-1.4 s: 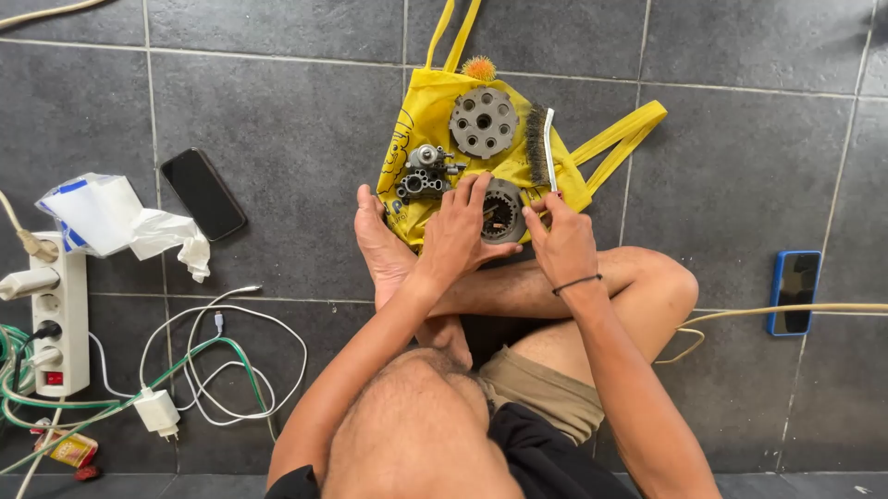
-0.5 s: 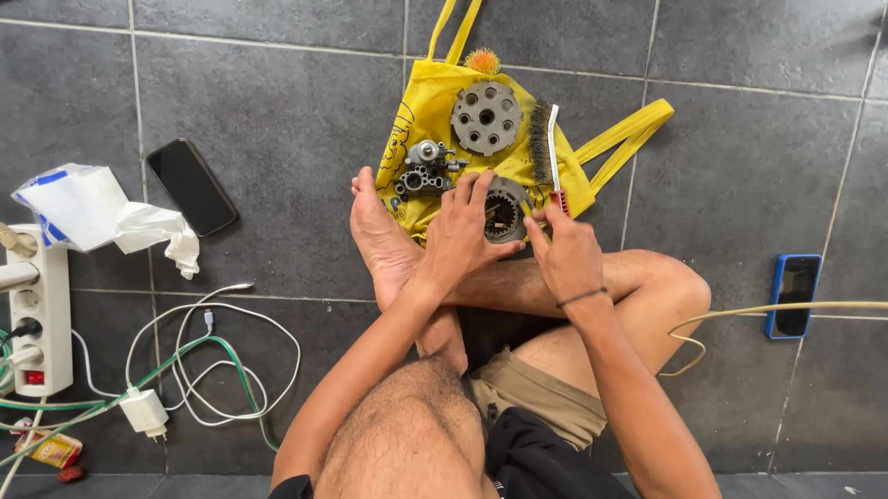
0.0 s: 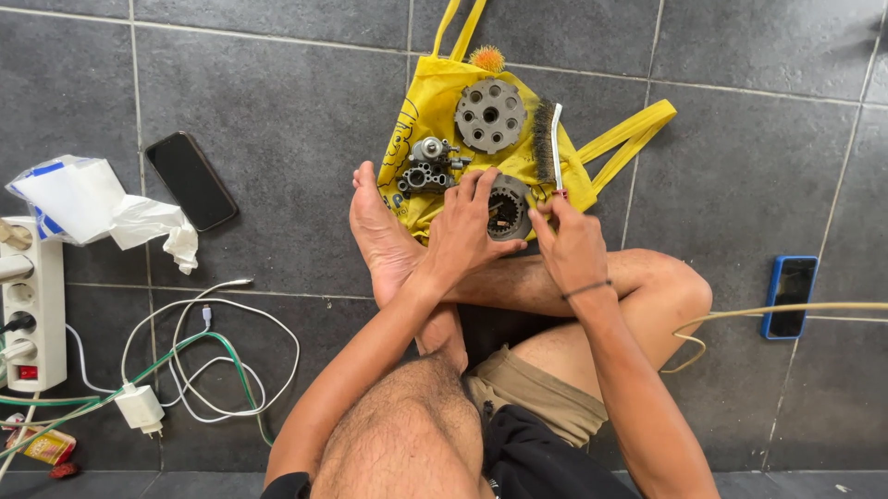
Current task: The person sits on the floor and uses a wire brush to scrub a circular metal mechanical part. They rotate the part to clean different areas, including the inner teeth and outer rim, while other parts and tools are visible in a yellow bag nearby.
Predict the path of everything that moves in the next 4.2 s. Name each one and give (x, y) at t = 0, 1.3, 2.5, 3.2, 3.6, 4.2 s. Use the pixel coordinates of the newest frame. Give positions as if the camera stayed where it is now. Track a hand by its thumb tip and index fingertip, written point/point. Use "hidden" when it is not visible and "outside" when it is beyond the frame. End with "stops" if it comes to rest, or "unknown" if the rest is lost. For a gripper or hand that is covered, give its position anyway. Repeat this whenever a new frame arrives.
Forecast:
small yellow-handled wire brush: (533, 208) (536, 227) hidden (531, 213) (530, 202) (542, 225)
right hand: (532, 213)/(540, 215) (534, 234)/(541, 234) (519, 202)/(525, 204) (529, 220)/(536, 222) (523, 209)/(531, 209) (541, 233)/(547, 236)

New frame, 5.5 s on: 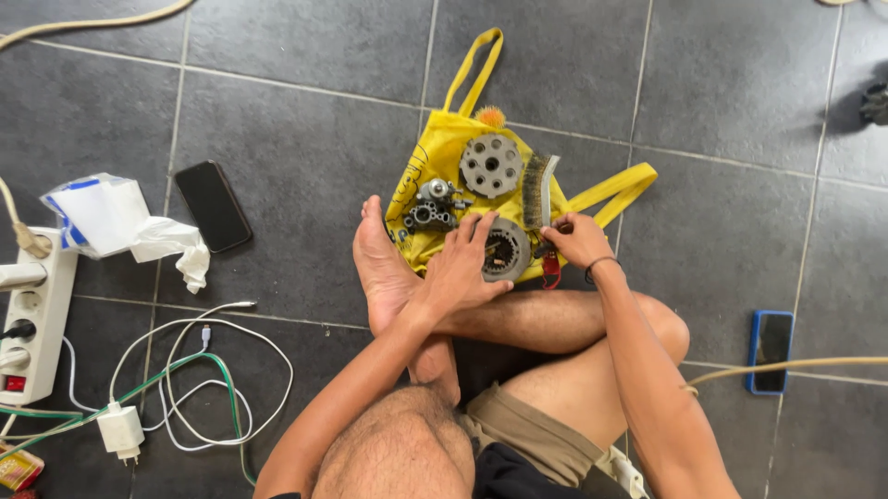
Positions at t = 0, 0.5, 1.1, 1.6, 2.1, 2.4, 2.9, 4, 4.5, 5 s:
large red-handled wire brush: (547, 218) (570, 192) (572, 255) (537, 258) (530, 246) (538, 267) (535, 258) (552, 268) (530, 248) (538, 248)
right hand: (541, 233)/(550, 232) (575, 206)/(578, 208) (576, 287)/(579, 260) (550, 300)/(543, 254) (537, 292)/(533, 242) (542, 314)/(540, 264) (539, 306)/(538, 256) (555, 314)/(558, 265) (536, 298)/(535, 247) (543, 304)/(544, 248)

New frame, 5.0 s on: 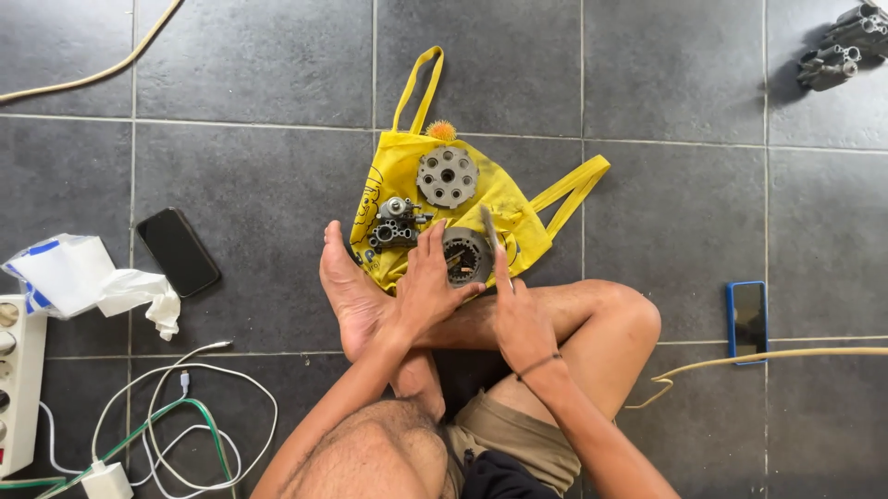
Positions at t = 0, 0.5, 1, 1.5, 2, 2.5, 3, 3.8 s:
large red-handled wire brush: (495, 249) (499, 275) (488, 264) (488, 242) (479, 229) (476, 221) (465, 214) (502, 264)
left hand: (485, 290)/(444, 220) (485, 285)/(443, 219) (486, 285)/(442, 221) (486, 287)/(446, 221) (480, 284)/(440, 216) (477, 286)/(440, 216) (471, 291)/(444, 218) (457, 281)/(426, 205)
right hand: (509, 305)/(501, 249) (513, 327)/(507, 271) (502, 320)/(495, 264) (499, 296)/(496, 248) (493, 284)/(486, 233) (488, 274)/(484, 223) (481, 264)/(469, 212) (512, 311)/(513, 266)

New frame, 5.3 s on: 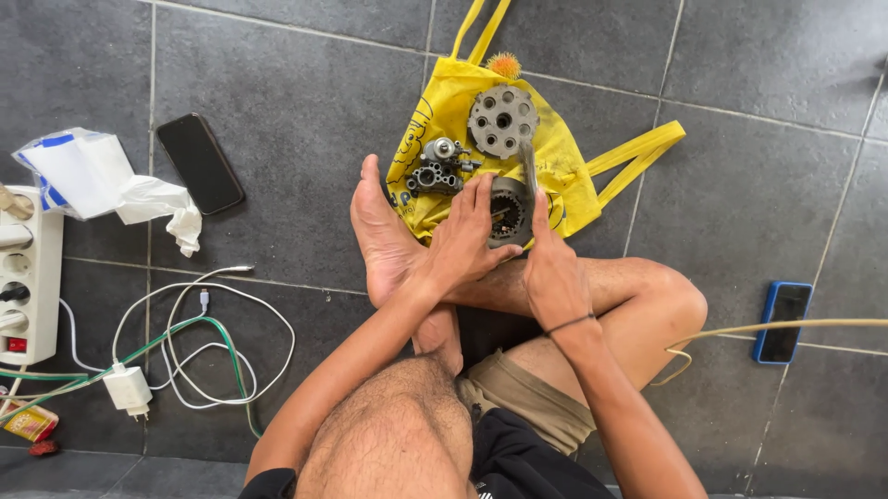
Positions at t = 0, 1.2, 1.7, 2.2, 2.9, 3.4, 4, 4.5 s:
toothed metal clutch ring: (502, 215) (504, 213) (502, 212) (501, 212) (494, 219) (497, 219) (507, 220) (516, 261)
large red-handled wire brush: (533, 191) (539, 215) (558, 193) (591, 190) (603, 196) stops
small yellow-handled wire brush: hidden hidden hidden hidden (525, 252) (534, 294) (543, 267) (685, 342)
left hand: (521, 252)/(493, 173) (520, 251)/(493, 171) (518, 250)/(492, 173) (521, 250)/(488, 169) (501, 262)/(472, 167) (503, 243)/(487, 166) (516, 257)/(485, 181) (453, 231)/(438, 219)
right hand: (540, 248)/(539, 192) (540, 263)/(544, 212) (562, 223)/(569, 175) (569, 214)/(572, 194) (530, 258)/(533, 246) (540, 304)/(543, 302) (540, 300)/(549, 262) (663, 371)/(692, 336)

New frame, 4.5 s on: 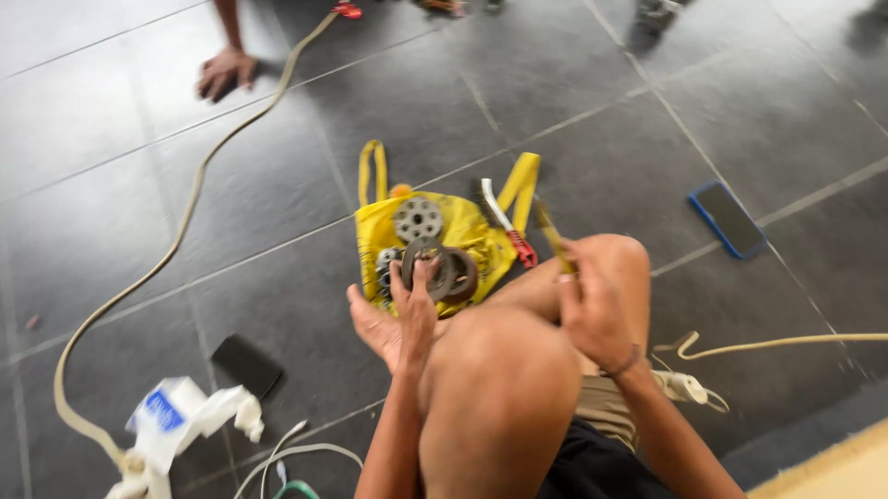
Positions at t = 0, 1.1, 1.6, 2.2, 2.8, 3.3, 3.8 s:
toothed metal clutch ring: (427, 269) (499, 324) (463, 344) (448, 341) (460, 348) stops
small yellow-handled wire brush: (559, 249) (612, 315) (547, 335) (558, 326) (587, 325) (587, 317) (559, 337)
left hand: (365, 264)/(376, 278) (480, 321)/(459, 286) (466, 334)/(429, 297) (443, 317)/(441, 280) (457, 324)/(456, 283) (468, 329)/(465, 286) (461, 331)/(461, 291)
right hand: (562, 275)/(562, 244) (628, 350)/(611, 291) (579, 381)/(551, 332) (603, 353)/(560, 321) (589, 329)/(564, 315) (516, 336)/(573, 339) (502, 354)/(540, 363)

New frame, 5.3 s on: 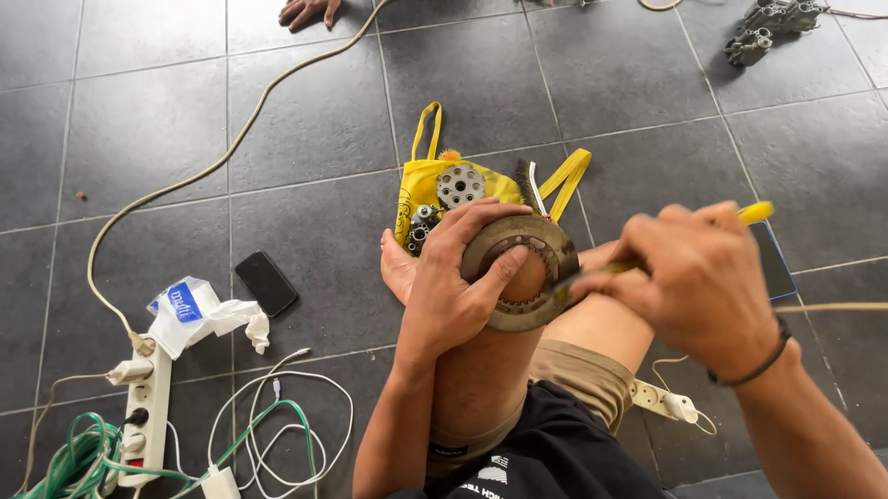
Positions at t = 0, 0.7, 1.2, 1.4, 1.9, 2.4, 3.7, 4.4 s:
small yellow-handled wire brush: (652, 255) (638, 262) (639, 265) (633, 269) (636, 267) (636, 270) (669, 246) (658, 261)
right hand: (566, 290)/(636, 273) (555, 309)/(610, 281) (557, 318)/(610, 289) (556, 323)/(618, 291) (561, 330)/(606, 288) (556, 334)/(603, 292) (573, 300)/(637, 271) (564, 313)/(627, 280)

